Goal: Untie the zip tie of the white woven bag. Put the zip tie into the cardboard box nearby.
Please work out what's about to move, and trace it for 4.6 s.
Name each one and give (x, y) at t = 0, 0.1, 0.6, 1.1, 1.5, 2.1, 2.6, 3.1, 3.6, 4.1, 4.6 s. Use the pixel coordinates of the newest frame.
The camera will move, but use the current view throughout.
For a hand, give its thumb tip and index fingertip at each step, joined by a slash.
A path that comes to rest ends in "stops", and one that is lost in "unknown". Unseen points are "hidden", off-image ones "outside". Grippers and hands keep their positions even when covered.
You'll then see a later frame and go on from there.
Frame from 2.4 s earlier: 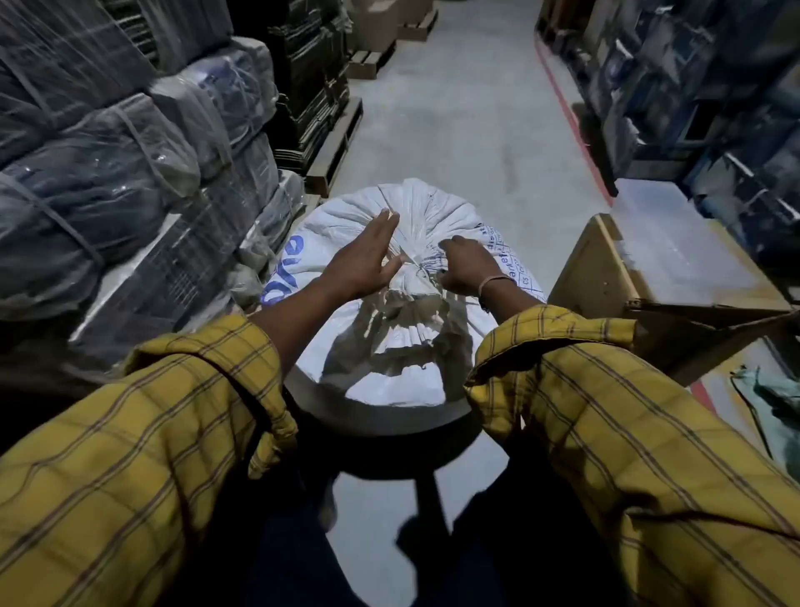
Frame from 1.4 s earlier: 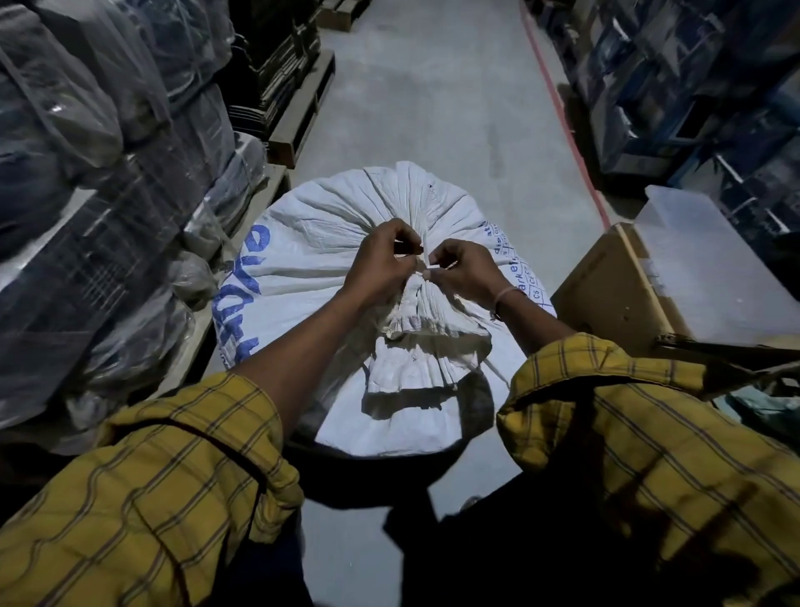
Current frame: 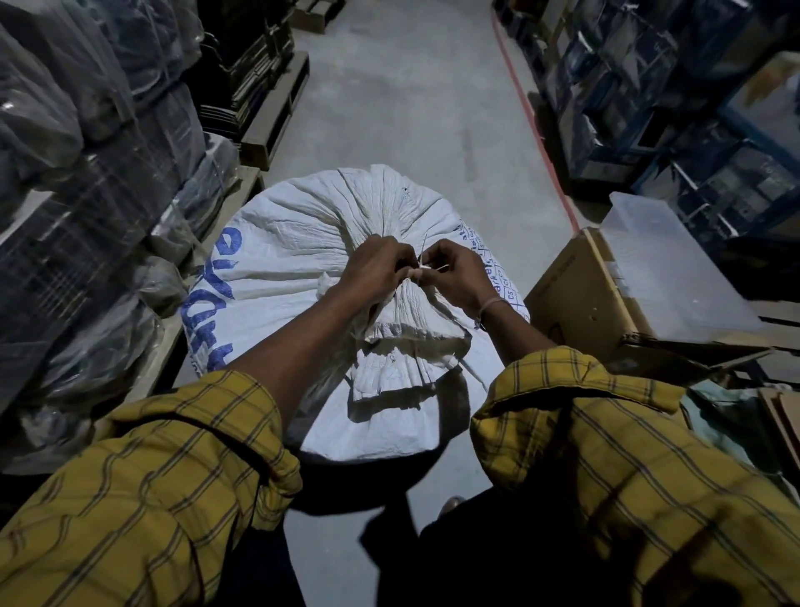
white woven bag: (362, 313) (363, 311) (363, 312) (361, 314) (365, 316) (404, 317) stops
white zip tie: (416, 265) (417, 265) (422, 262) (427, 258) (438, 245) (494, 241) (548, 228) (621, 163) (546, 206) (565, 209) (621, 177)
left hand: (415, 269)/(413, 264) (406, 260)/(405, 258) (405, 253)/(407, 251) (410, 247)/(413, 238) (423, 237)/(426, 203) (501, 224)/(491, 237) (550, 181)/(545, 204) (614, 149)/(621, 148) (567, 142)/(568, 148) (601, 177)/(580, 185) (634, 198)/(646, 219)
right hand: (411, 275)/(428, 268) (421, 275)/(433, 268) (427, 271)/(436, 264) (432, 266)/(439, 256) (440, 252)/(447, 245) (491, 237)/(503, 241) (543, 253)/(537, 254) (616, 198)/(608, 200) (619, 210)/(605, 204) (603, 220)/(620, 212) (643, 213)/(644, 220)

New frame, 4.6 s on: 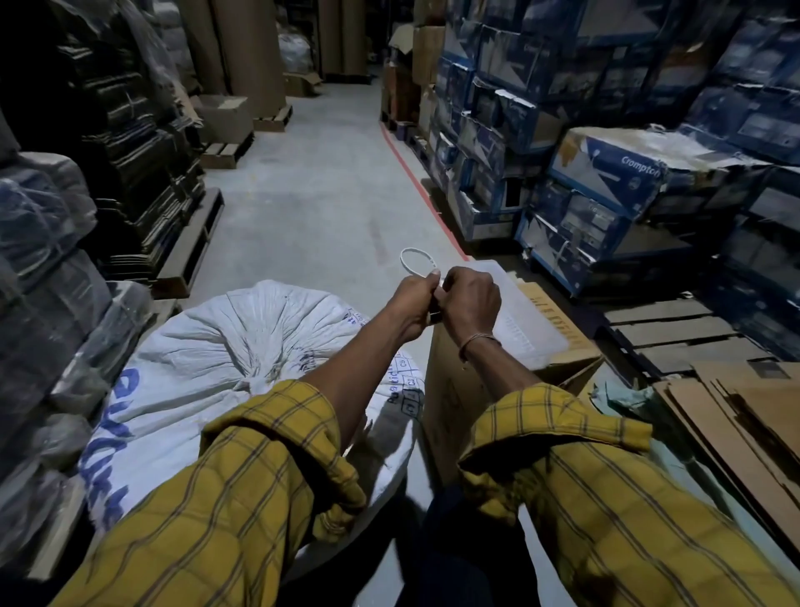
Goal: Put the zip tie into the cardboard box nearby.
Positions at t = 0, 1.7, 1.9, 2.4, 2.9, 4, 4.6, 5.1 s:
white zip tie: (419, 263) (491, 278) (483, 283) (492, 275) (477, 278) hidden hidden hidden
clear plastic box with lid: (519, 315) hidden (527, 322) (519, 325) (516, 322) (496, 310) stops
left hand: (437, 274)/(446, 288) (517, 301)/(505, 302) (521, 295)/(490, 294) (507, 298)/(495, 301) (485, 297)/(485, 297) (476, 298)/(465, 292) (476, 304)/(462, 285) (475, 305)/(463, 283)

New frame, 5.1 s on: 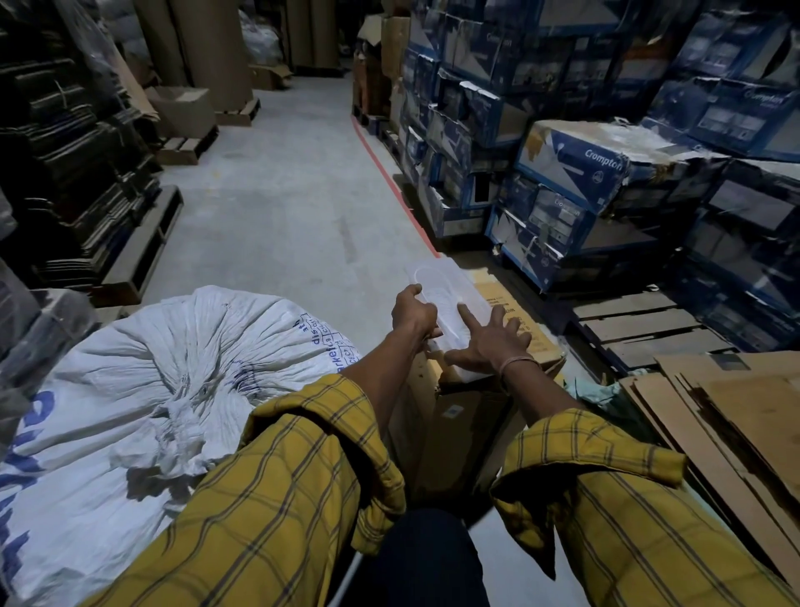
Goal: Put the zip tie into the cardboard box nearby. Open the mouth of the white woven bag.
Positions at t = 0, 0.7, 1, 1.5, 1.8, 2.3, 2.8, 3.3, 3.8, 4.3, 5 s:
white woven bag: (175, 428) (175, 428) (175, 428) (175, 428) (175, 428) (175, 428) (165, 465) (162, 462) (163, 451) (184, 443) (189, 440)
clear plastic box with lid: (452, 313) (462, 317) (464, 318) (466, 316) (462, 315) (476, 318) stops
left hand: (429, 309)/(416, 285) (442, 317)/(429, 289) (449, 311)/(432, 283) (452, 318)/(437, 285) (424, 319)/(414, 288) (240, 352)/(234, 315) (151, 389)/(164, 361) (174, 385)/(162, 371) (132, 351)/(145, 337) (195, 371)/(185, 329) (219, 362)/(194, 315)
right hand: (439, 356)/(462, 305) (449, 358)/(475, 309) (449, 340)/(473, 305) (451, 337)/(477, 304) (426, 336)/(457, 289) (255, 372)/(282, 315) (184, 482)/(191, 399) (183, 381)/(195, 376) (211, 321)/(227, 314) (230, 350)/(248, 338) (250, 318)/(243, 313)

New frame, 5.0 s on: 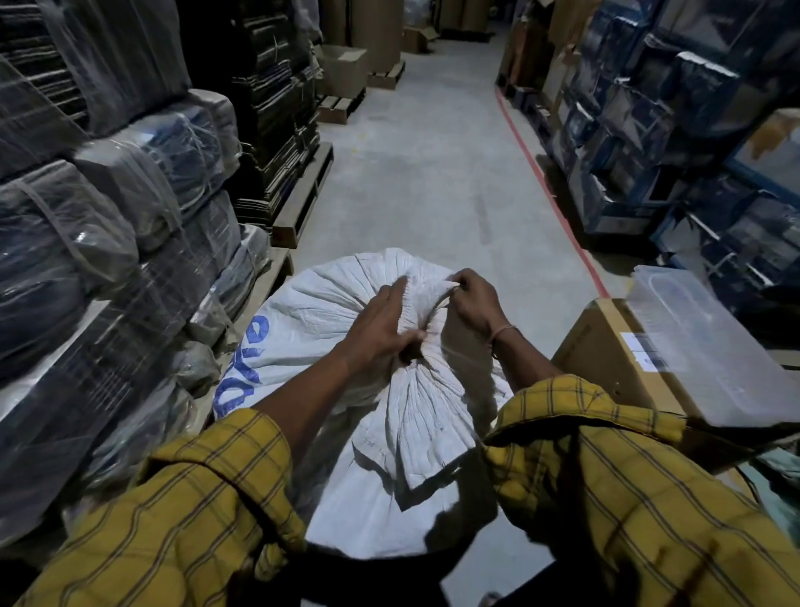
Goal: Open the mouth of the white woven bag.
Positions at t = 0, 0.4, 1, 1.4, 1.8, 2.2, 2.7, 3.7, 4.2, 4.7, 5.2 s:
white woven bag: (381, 394) (403, 392) (396, 396) (393, 390) (397, 385) (408, 380) (400, 390) (397, 384) (400, 392) (387, 396) (382, 401)
left hand: (425, 330)/(405, 279) (380, 260)/(378, 253) (413, 302)/(391, 280) (389, 290)/(406, 266) (395, 263)/(401, 254) (371, 253)/(395, 252) (367, 270)/(370, 256) (378, 296)/(376, 248) (322, 292)/(344, 244) (368, 301)/(377, 270) (379, 387)/(390, 333)
right hand: (460, 293)/(450, 286) (477, 281)/(478, 278) (426, 329)/(447, 305) (447, 296)/(447, 282) (485, 288)/(457, 272) (494, 267)/(483, 264) (494, 296)/(503, 285) (454, 315)/(466, 303) (508, 330)/(520, 299) (457, 336)/(455, 319) (432, 353)/(442, 338)

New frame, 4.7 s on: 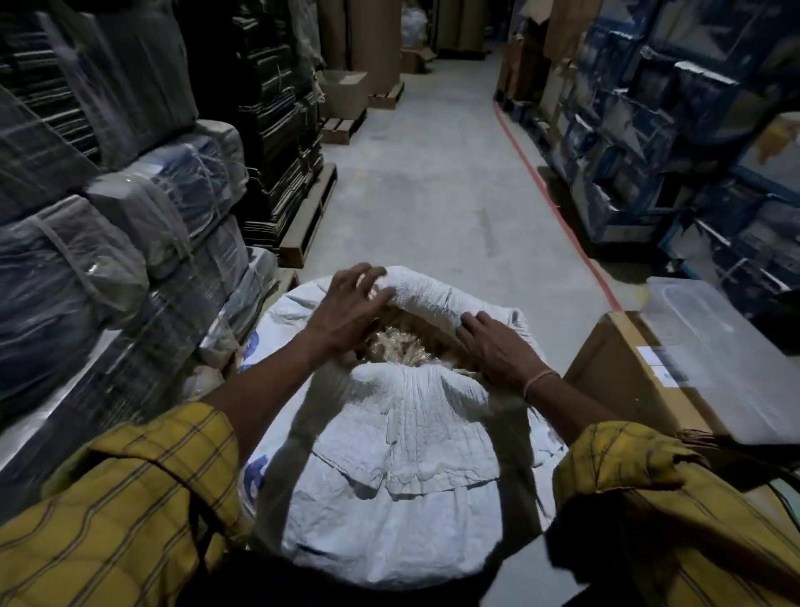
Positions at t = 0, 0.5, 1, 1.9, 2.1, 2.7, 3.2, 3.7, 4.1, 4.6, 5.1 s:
white woven bag: (400, 419) (395, 424) (394, 450) (393, 440) (399, 432) (402, 430) (397, 410) (406, 416) (393, 425) (401, 430) (398, 433)
left hand: (378, 322)/(386, 290) (392, 410)/(401, 354) (364, 420)/(370, 418) (367, 372)/(380, 348) (371, 331)/(379, 319) (324, 354)/(342, 299) (377, 340)/(393, 286) (337, 339)/(361, 282) (373, 371)/(374, 306) (374, 360)/(335, 312) (297, 361)/(341, 326)
right hand: (469, 355)/(466, 337) (444, 373)/(454, 357) (461, 423)/(469, 415) (461, 390)/(458, 367) (470, 347)/(471, 326) (492, 370)/(489, 311) (458, 372)/(452, 296) (502, 341)/(483, 305) (461, 371)/(468, 320) (509, 403)/(480, 342) (516, 397)/(493, 331)

